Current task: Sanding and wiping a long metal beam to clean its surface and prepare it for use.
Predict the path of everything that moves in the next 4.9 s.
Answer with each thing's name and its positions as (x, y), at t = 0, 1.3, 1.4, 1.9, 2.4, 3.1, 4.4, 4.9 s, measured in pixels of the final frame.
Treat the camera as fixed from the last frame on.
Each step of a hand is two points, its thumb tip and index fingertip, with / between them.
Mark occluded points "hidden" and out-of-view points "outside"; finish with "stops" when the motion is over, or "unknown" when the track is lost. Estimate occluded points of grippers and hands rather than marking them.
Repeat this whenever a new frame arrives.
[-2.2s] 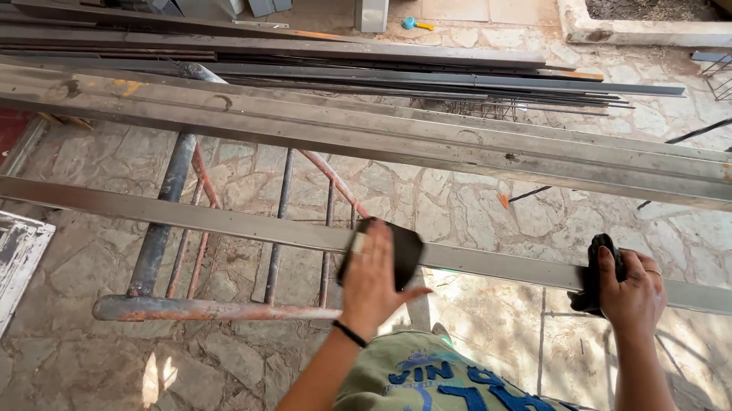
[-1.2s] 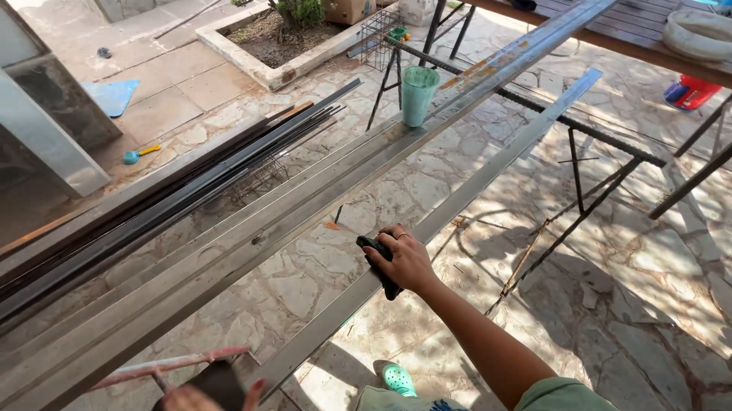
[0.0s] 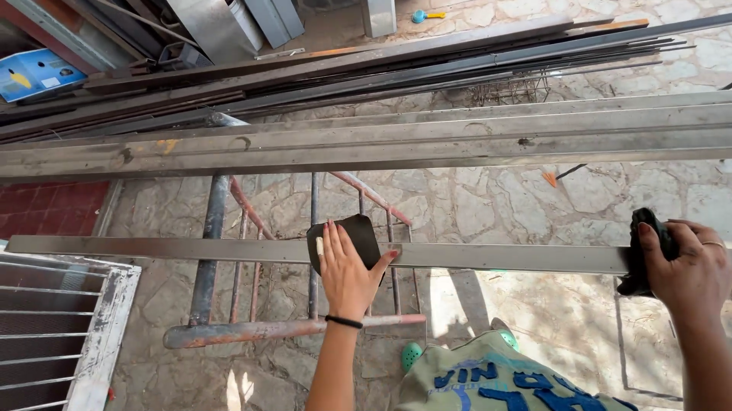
dark sandpaper sheet: (343, 243) (421, 259) (425, 275) (416, 273) (342, 268) (412, 254) (455, 275) (441, 274)
left hand: (395, 255)/(337, 226) (481, 287)/(420, 226) (485, 311)/(422, 247) (474, 303)/(414, 246) (396, 292)/(332, 250) (472, 280)/(407, 223) (521, 320)/(453, 246) (500, 312)/(443, 250)

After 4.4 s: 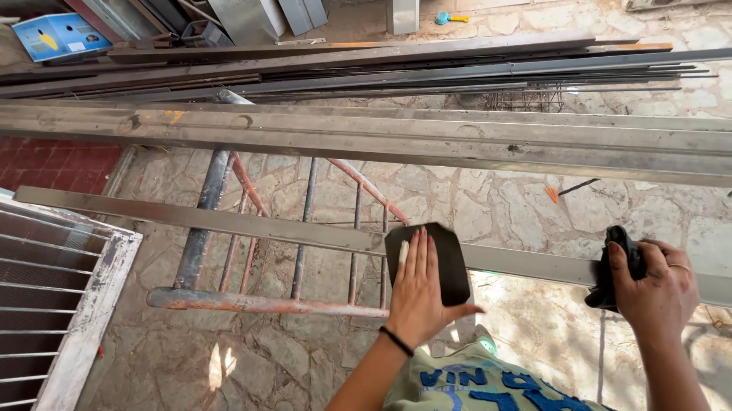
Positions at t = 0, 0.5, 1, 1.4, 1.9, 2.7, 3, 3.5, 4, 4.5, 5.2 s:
dark sandpaper sheet: (428, 264) (416, 262) (383, 237) (449, 270) (392, 239) (387, 248) (431, 250) (418, 255) (352, 251) (306, 225) (400, 258)
left hand: (483, 312)/(430, 236) (467, 305)/(418, 238) (434, 264)/(377, 217) (502, 315)/(455, 245) (443, 262)/(386, 218) (441, 289)/(386, 226) (473, 294)/(439, 226) (462, 306)/(431, 233) (387, 287)/(351, 231) (356, 241)/(304, 205) (459, 304)/(407, 234)

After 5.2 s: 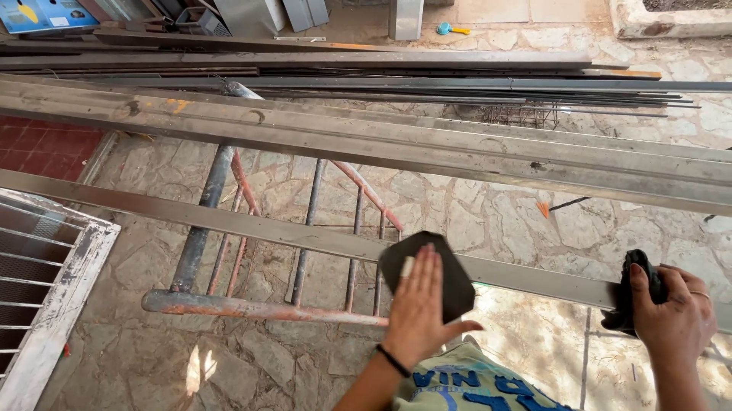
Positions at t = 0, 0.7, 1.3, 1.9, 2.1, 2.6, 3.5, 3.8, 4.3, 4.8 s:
dark sandpaper sheet: (427, 276) (406, 241) (437, 278) (377, 237) (485, 282) (480, 293) (471, 284) (536, 283) (523, 286) (479, 277)
left hand: (485, 327)/(439, 253) (467, 268)/(410, 213) (498, 333)/(446, 258) (434, 259)/(378, 212) (547, 351)/(497, 261) (536, 361)/(508, 276) (531, 347)/(494, 267) (601, 347)/(562, 258) (581, 364)/(549, 268) (544, 338)/(504, 258)

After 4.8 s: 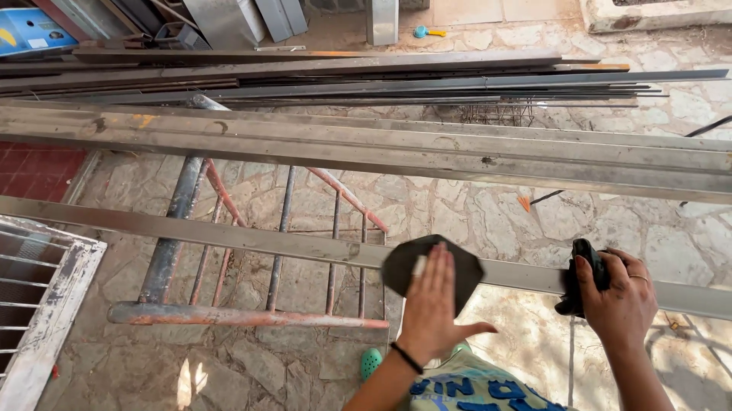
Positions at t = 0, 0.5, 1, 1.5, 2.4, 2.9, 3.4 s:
dark sandpaper sheet: (432, 274) (269, 245) (269, 241) (372, 264) (368, 263) (296, 254) (295, 250)
crumpled dark cloth: (579, 277) (468, 264) (400, 255) (490, 262) stops
left hand: (499, 330)/(451, 253) (334, 278)/(279, 226) (322, 292)/(281, 224) (422, 342)/(384, 249) (433, 327)/(386, 240) (313, 265)/(310, 234) (287, 263)/(299, 244)
right hand: (581, 262)/(598, 257) (465, 250)/(480, 250) (396, 240)/(411, 240) (494, 243)/(515, 244) (491, 246)/(508, 247) (492, 246)/(509, 247) (487, 245)/(525, 229)

